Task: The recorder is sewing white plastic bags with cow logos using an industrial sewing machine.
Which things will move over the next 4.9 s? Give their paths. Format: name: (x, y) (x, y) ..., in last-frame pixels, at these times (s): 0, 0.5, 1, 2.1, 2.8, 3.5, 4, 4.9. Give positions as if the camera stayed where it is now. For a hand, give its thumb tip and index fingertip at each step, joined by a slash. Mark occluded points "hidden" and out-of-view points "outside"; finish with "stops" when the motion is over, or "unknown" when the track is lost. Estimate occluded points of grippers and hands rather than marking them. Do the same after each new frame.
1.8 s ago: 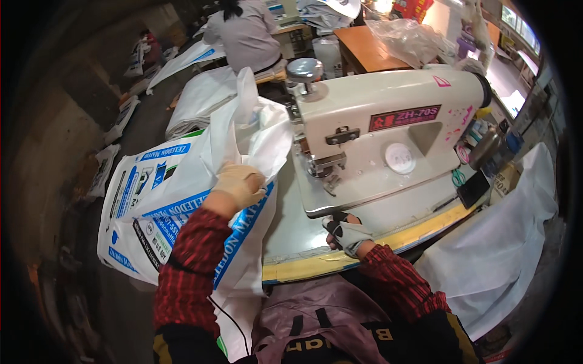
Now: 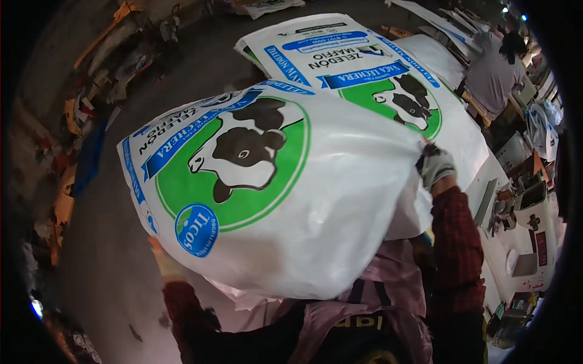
white cow-logo plastic bag: (269, 187) (275, 209) (268, 215) (354, 272) stops
white cow-logo plastic bag: (373, 82) (373, 82) (373, 82) (385, 110) (397, 132) (419, 160) (401, 184) (426, 171)
left hand: (151, 235)/(160, 222) (199, 264)/(196, 271) (231, 301)/(226, 301) (429, 165)/(423, 171) (448, 157)/(445, 149) (512, 108)/(508, 109) (483, 201)/(479, 198) (444, 312)/(435, 302)
right hand: (421, 151)/(422, 142) (382, 222)/(385, 225) (370, 214)/(372, 214) (452, 208)/(449, 205) (461, 208)/(472, 199) (476, 250)/(478, 241) (433, 279)/(434, 275) (448, 261)/(456, 244)

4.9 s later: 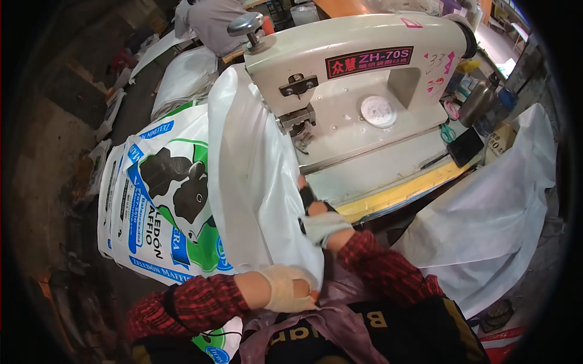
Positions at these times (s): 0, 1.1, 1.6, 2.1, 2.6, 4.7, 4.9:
white cow-logo plastic bag: (219, 196) (213, 190) (221, 182) (217, 189) (211, 187) (206, 172) (208, 163)
left hand: (310, 304)/(301, 297) (321, 294)/(319, 291) (283, 293)/(277, 281) (319, 290)/(316, 280) (287, 309)/(288, 299) (206, 271)/(209, 264) (196, 272)/(197, 268)
right hand: (308, 225)/(301, 200) (297, 212)/(299, 184) (308, 221)/(308, 192) (296, 213)/(297, 211) (305, 202)/(295, 174) (251, 91)/(228, 66) outside

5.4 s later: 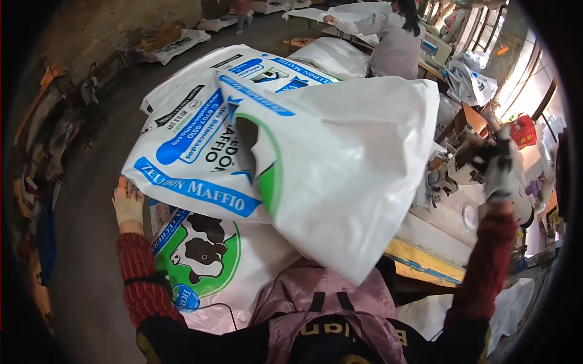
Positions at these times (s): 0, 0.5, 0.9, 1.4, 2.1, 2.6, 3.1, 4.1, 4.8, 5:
white cow-logo plastic bag: (291, 159) (238, 185) (262, 165) (114, 219) (197, 251) (212, 254) (231, 254) (368, 309) stops
white cow-logo plastic bag: (260, 75) (260, 75) (260, 75) (260, 75) (260, 75) (260, 75) (260, 75) (347, 134) (355, 134) (367, 140)
left hand: (119, 182)/(127, 178) (207, 205)/(208, 205) (202, 211)/(203, 208) (105, 241)/(100, 233) (169, 329)/(166, 328) (205, 348)/(206, 345) (211, 296)/(202, 294) (341, 165)/(336, 176) (361, 104)/(349, 102) (364, 67)/(366, 67)
right hand: (504, 134)/(485, 122) (415, 173)/(420, 151) (497, 118)/(497, 99) (354, 150)/(353, 147) (304, 234)/(310, 237) (318, 234)/(324, 228) (337, 238)/(337, 230) (389, 207)/(393, 198) (394, 167)/(396, 162) (396, 185)/(399, 176)

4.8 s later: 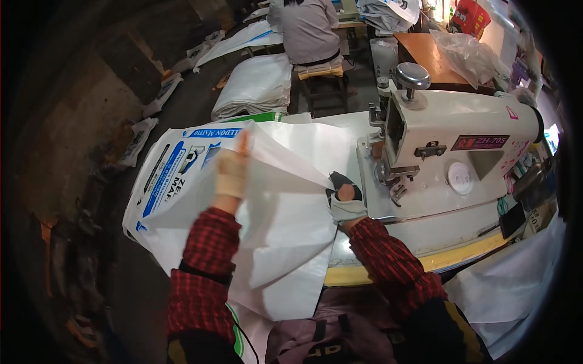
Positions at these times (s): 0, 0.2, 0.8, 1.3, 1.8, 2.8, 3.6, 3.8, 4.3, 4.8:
white cow-logo plastic bag: (241, 209) (248, 212) (283, 244) (286, 226) (278, 222) (287, 213) (294, 209) stops
left hand: (249, 155)/(241, 160) (219, 126)/(221, 124) (358, 167)/(354, 166) (346, 177)/(332, 165) (352, 361)/(349, 344) (363, 363)/(364, 354) (372, 347)/(366, 341) (367, 350)/(361, 343) (317, 223)/(294, 201) (344, 273)/(324, 265)
right hand: (327, 190)/(329, 180) (339, 207)/(337, 197) (402, 290)/(400, 271) (377, 269)/(380, 259) (374, 270)/(371, 264) (371, 263)/(371, 245) (379, 247)/(381, 229) (377, 249)/(379, 230) (377, 257)/(379, 229) (371, 238)/(376, 209)

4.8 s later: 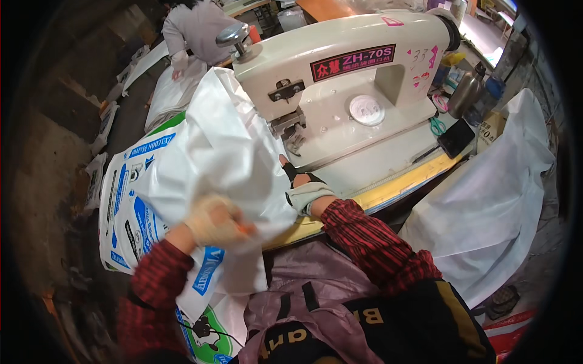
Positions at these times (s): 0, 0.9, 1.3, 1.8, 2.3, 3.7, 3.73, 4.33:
white cow-logo plastic bag: (214, 191) (220, 208) (210, 180) (178, 186) (122, 242) (171, 345) (174, 343) (213, 321)
left hand: (250, 230)/(229, 227) (316, 320)/(317, 309) (313, 215)/(308, 210) (214, 160)/(212, 157) (101, 220)/(89, 205) outside outside outside
right hand: (288, 195)/(287, 167) (295, 215)/(301, 210) (301, 178)/(303, 181) (299, 182)/(301, 185) (179, 172)/(154, 141) (162, 224)/(156, 219) (170, 234)/(164, 227) (267, 251)/(261, 243)

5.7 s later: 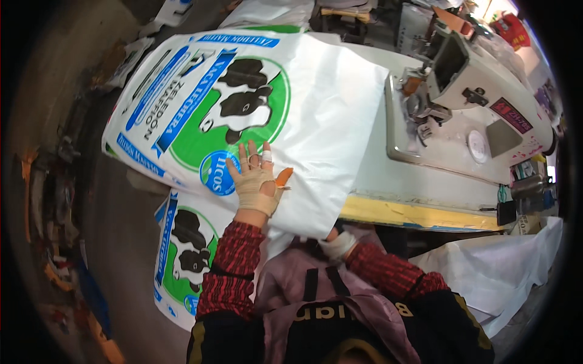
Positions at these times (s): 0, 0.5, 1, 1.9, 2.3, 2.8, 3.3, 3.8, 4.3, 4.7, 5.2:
white cow-logo plastic bag: (246, 123) (242, 119) (237, 116) (241, 122) (246, 110) (264, 171) (271, 161) (276, 143) (281, 130) (278, 135) (272, 121)
left hand: (285, 181)/(265, 146) (313, 126)/(301, 107) (316, 114)/(312, 127) (270, 34)/(266, 34) outside (377, 107)/(377, 103) (373, 102)/(367, 94) (378, 89)/(370, 79) (362, 138)/(358, 136) (352, 302)/(358, 296) (343, 270)/(353, 254)
right hand: (315, 228)/(305, 226) (330, 213)/(328, 211) (368, 186)/(369, 177) (361, 96)/(363, 90) (338, 151)/(335, 143) (399, 239)/(401, 221) (387, 228)/(388, 216) (399, 226)/(402, 207) (401, 178)/(402, 155) (396, 194)/(396, 169) (400, 168)/(398, 175)

